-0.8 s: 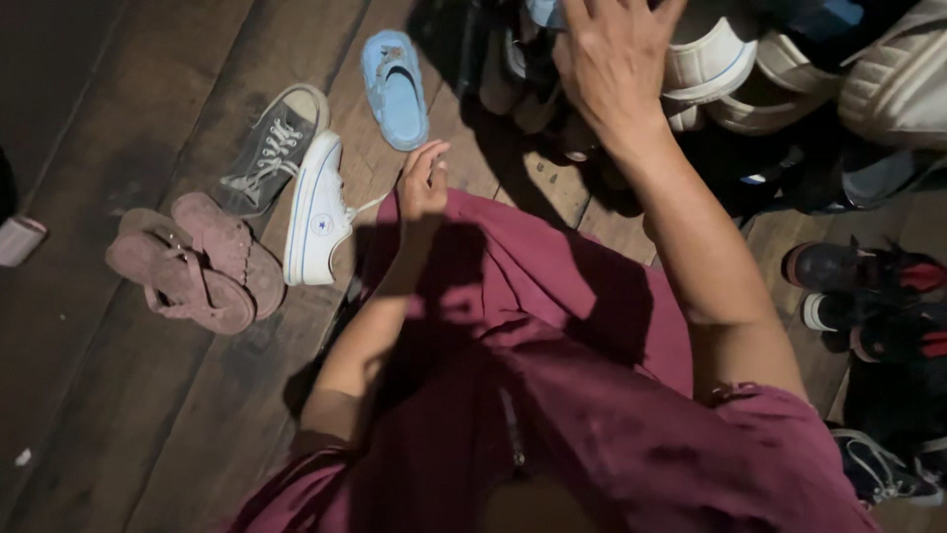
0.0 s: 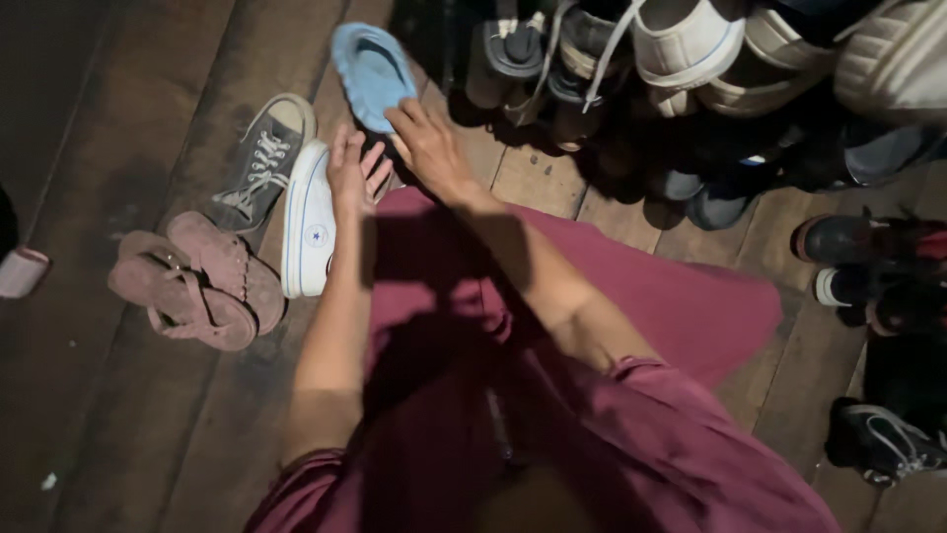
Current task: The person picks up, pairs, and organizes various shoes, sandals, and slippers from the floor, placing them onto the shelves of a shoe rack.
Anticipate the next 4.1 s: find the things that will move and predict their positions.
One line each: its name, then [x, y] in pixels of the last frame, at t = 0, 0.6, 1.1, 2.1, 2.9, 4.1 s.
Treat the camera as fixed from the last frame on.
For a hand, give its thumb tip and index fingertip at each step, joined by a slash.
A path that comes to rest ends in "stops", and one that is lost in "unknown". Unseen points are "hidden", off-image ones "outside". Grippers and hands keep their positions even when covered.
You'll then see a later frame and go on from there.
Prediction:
light blue flip-flop: [373, 77] [350, 118] stops
white lace-up sneaker: [687, 37] [687, 37] [759, 71] [743, 160] [662, 229] [310, 165]
cream clog: [764, 71] [764, 71] [764, 71] [747, 124] [782, 130] [449, 189]
left hand: [355, 142]/[346, 128] [418, 115]/[418, 94] [695, 87]/[684, 55] [618, 214]/[592, 197] [508, 285]/[502, 257] [323, 189]/[307, 183]
right hand: [395, 139]/[390, 111] [567, 147]/[576, 126] [694, 123]/[732, 89] [699, 173]/[763, 139] [702, 198]/[734, 218] [470, 228]/[484, 209]

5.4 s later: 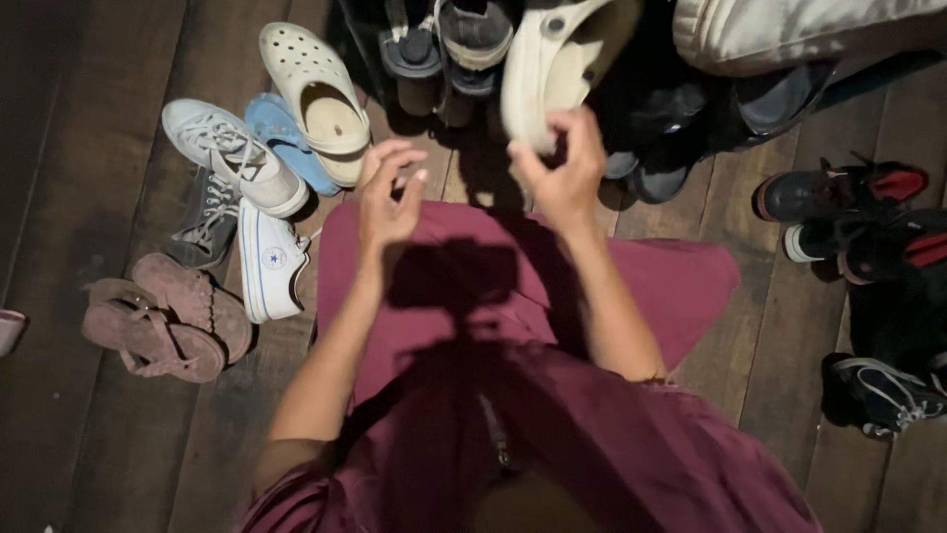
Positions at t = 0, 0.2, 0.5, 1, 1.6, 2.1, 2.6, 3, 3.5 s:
cream clog: [556, 67] [546, 96] [519, 118] [435, 137] [359, 138] [245, 114] [265, 113] [304, 112] [304, 112]
left hand: [421, 174]/[417, 153] [445, 175]/[442, 150] [486, 215]/[450, 160] [439, 243]/[400, 192] [379, 225]/[342, 188] [267, 160]/[226, 146] [277, 149]/[239, 138] [376, 136]/[347, 108] [442, 67]/[416, 39]
right hand: [519, 145]/[550, 125] [497, 194]/[525, 179] [479, 245]/[492, 239] [437, 271]/[437, 265] [400, 266]/[398, 251] [395, 254]/[387, 223] [406, 240]/[403, 212] [447, 217]/[447, 185] [516, 110]/[543, 68]

